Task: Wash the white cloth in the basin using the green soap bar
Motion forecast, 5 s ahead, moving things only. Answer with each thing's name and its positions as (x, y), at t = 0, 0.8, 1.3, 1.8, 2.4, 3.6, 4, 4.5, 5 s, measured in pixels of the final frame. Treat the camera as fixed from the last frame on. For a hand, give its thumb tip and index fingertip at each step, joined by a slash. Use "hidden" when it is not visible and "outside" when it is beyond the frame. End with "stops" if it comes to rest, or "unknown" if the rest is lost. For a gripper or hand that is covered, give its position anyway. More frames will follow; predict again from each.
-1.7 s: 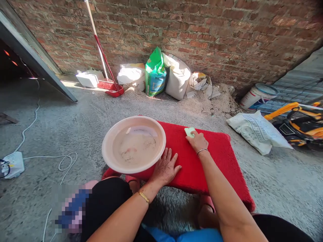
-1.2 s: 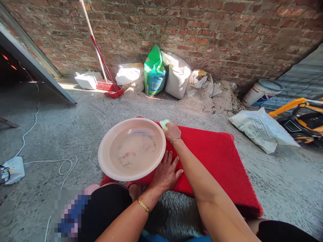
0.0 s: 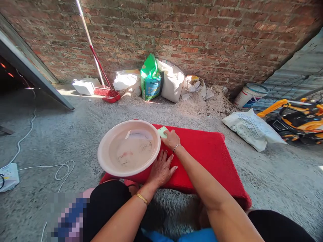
light green soap-shaped scrubber: (163, 132) (227, 142) (165, 137) (164, 140) (179, 134) (215, 147) (198, 146) (195, 147) (206, 149)
right hand: (163, 138)/(165, 132) (221, 145)/(226, 143) (163, 143)/(166, 138) (164, 146)/(166, 141) (177, 141)/(180, 136) (210, 151)/(214, 147) (197, 152)/(200, 147) (194, 152)/(197, 147) (203, 154)/(206, 149)

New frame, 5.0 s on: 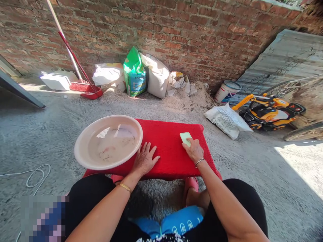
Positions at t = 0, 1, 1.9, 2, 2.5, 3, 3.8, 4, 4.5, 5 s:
light green soap-shaped scrubber: (186, 139) (207, 138) (207, 146) (207, 146) (202, 146) (172, 149) (148, 146) (156, 146) (145, 152) (154, 151)
right hand: (183, 143)/(186, 139) (203, 142)/(207, 140) (205, 149)/(208, 146) (205, 150)/(208, 147) (198, 150)/(202, 146) (170, 155)/(172, 149) (144, 152)/(151, 148) (153, 152)/(160, 149) (145, 154)/(146, 152) (154, 155)/(154, 153)

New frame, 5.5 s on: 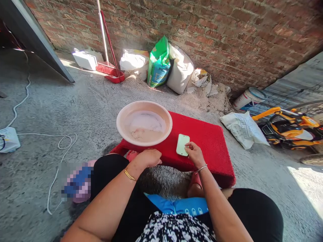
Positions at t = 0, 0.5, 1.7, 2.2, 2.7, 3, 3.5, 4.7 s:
light green soap-shaped scrubber: (183, 145) (181, 148) (176, 148) (185, 141) (194, 139) (179, 135) (199, 143) (192, 145)
left hand: (161, 163)/(157, 161) (162, 161)/(158, 160) (163, 160)/(158, 159) (162, 161)/(158, 159) (163, 161)/(159, 158) (163, 161)/(159, 159) (163, 160)/(159, 158) (173, 161)/(173, 158)
right hand: (184, 147)/(184, 146) (183, 152)/(183, 151) (180, 151)/(180, 150) (187, 144)/(187, 143) (195, 142)/(195, 141) (181, 138)/(181, 137) (201, 145)/(201, 144) (196, 147)/(195, 146)

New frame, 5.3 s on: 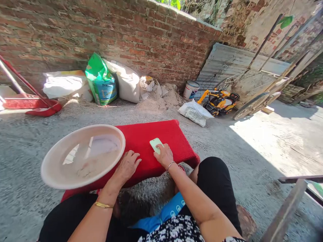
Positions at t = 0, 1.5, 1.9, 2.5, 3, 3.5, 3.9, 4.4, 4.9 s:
light green soap-shaped scrubber: (157, 146) (182, 145) (173, 146) (180, 143) (176, 144) (165, 146) (186, 142) (178, 146) (184, 152)
left hand: (139, 158)/(140, 156) (147, 160)/(144, 151) (148, 159)/(145, 149) (167, 177)/(171, 165) (164, 175)/(170, 165) (159, 172)/(161, 169) (152, 164)/(153, 161) (151, 163)/(149, 153) (145, 160)/(143, 151)
right hand: (153, 153)/(156, 147) (180, 151)/(180, 147) (172, 153)/(173, 148) (176, 148)/(179, 145) (173, 148)/(176, 145) (164, 151)/(165, 146) (183, 145)/(186, 142) (178, 152)/(178, 147) (183, 157)/(184, 152)

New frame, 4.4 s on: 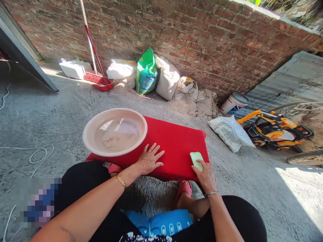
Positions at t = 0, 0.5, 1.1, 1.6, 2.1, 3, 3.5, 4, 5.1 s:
light green soap-shaped scrubber: (197, 161) (202, 171) (197, 178) (217, 182) (194, 154) (196, 148) hidden hidden (197, 142)
left hand: (162, 164)/(164, 153) (158, 158)/(159, 148) (158, 157)/(159, 148) (159, 157)/(159, 148) (158, 156)/(159, 148) (159, 154)/(159, 146) (163, 158)/(161, 148) (161, 156)/(160, 147) (161, 155)/(160, 147)
right hand: (194, 167)/(196, 162) (199, 176)/(201, 171) (195, 185)/(200, 175) (211, 186)/(216, 181) (194, 161)/(196, 155) (194, 153)/(195, 148) unknown

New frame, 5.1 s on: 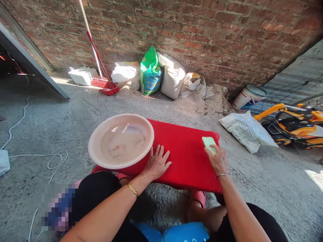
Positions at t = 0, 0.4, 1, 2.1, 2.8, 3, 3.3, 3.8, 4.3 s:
light green soap-shaped scrubber: (209, 145) (166, 137) (165, 126) (176, 143) (173, 129) (161, 124) (185, 125) (206, 134) (165, 135)
left hand: (170, 162)/(169, 152) (171, 162)/(170, 151) (168, 159)/(168, 150) (163, 169)/(163, 156) (164, 171)/(164, 158) (164, 172)/(164, 158) (164, 172)/(164, 158) (165, 172)/(164, 158) (167, 172)/(165, 159)
right hand: (206, 147)/(210, 145) (166, 143)/(169, 138) (164, 132)/(168, 127) (174, 149)/(178, 145) (170, 134)/(174, 131) (159, 129)/(163, 126) (183, 130)/(187, 128) (202, 136)/(207, 136) (162, 141)/(167, 136)

